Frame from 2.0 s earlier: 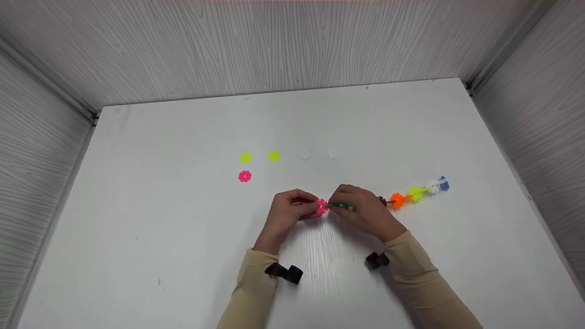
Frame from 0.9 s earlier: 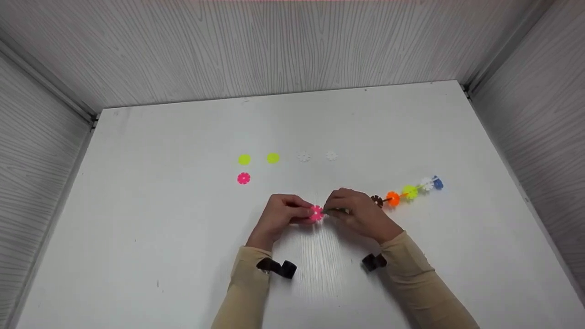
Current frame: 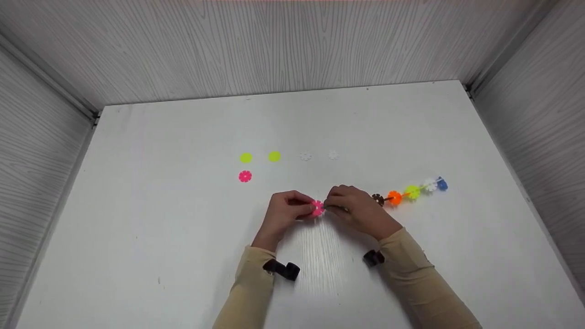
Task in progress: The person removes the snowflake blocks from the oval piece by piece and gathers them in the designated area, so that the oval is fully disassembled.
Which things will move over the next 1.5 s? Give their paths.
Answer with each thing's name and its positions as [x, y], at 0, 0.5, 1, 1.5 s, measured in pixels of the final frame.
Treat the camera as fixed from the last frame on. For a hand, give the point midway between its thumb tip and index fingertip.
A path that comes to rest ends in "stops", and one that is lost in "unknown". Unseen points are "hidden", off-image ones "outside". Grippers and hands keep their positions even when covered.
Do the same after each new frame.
pink snowflake block: [317, 208] [309, 198] [281, 176] [273, 171]
left hand: [310, 200] [303, 191] [273, 170] [264, 166]

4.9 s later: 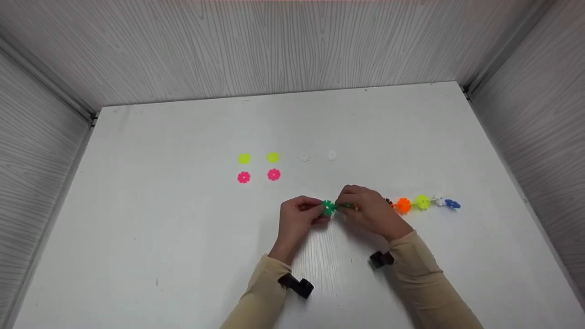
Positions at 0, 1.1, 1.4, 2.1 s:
green snowflake block: [328, 208] [325, 203] [318, 199] [307, 174]
left hand: [320, 200] [317, 195] [310, 191] [300, 168]

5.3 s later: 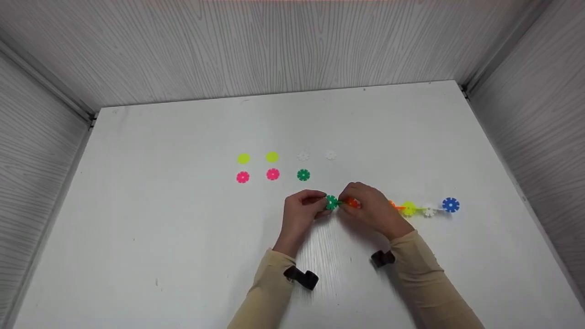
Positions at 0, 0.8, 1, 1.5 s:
green snowflake block: [331, 203] [330, 206] [331, 204] [320, 195]

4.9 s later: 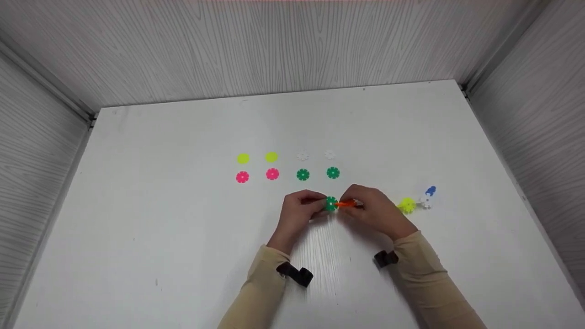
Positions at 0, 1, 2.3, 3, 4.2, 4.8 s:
green snowflake block: [331, 204] [329, 207] [314, 200] [251, 188] [240, 195] [242, 194]
left hand: [323, 195] [322, 198] [306, 190] [244, 183] [232, 189] [227, 184]

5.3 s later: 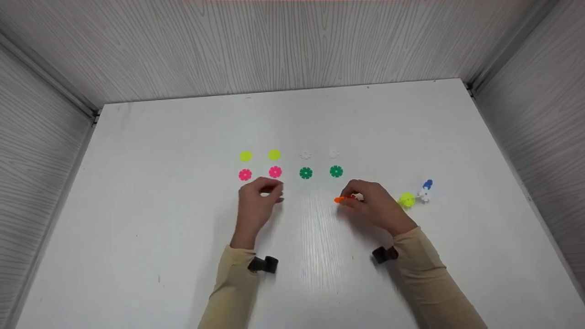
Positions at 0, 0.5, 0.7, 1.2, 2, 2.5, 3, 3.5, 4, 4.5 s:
multicolored snowflake block chain: [405, 200] [400, 197] [400, 196] [396, 194] [393, 201] [390, 200] [389, 198] [390, 199] [390, 198] [396, 199]
orange snowflake block: [340, 199] [339, 203] [338, 207] [334, 206] [331, 207] [328, 208] [327, 203] [326, 203] [328, 204] [305, 190]
left hand: [278, 181] [333, 196] [334, 197] [326, 196] [322, 197] [319, 199] [319, 194] [319, 194] [320, 195] [297, 183]

